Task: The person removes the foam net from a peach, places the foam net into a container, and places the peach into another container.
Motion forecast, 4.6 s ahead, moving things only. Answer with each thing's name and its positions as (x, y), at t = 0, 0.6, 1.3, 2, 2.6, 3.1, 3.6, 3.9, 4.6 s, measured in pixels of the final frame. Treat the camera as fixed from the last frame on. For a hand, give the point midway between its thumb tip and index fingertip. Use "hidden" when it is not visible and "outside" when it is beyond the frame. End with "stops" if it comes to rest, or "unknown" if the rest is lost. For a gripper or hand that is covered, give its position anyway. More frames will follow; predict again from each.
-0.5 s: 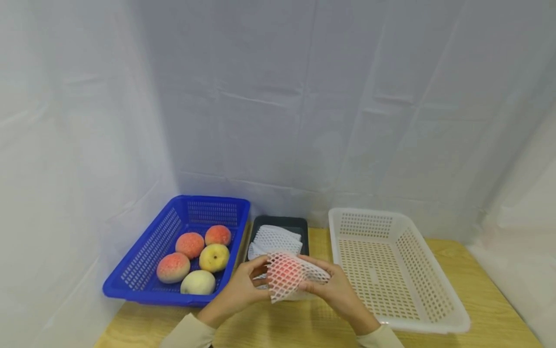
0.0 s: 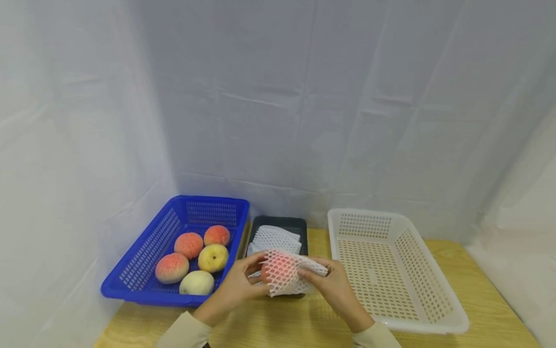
pink peach: (278, 269) (250, 250) (216, 234) (204, 206) (190, 211) (196, 220) (203, 229) stops
white foam net: (292, 272) (288, 252) (267, 271) stops
left hand: (266, 264) (241, 243) (207, 229) (196, 200) (184, 205) (189, 215) (192, 227) stops
right hand: (291, 262) (295, 240) (272, 259) stops

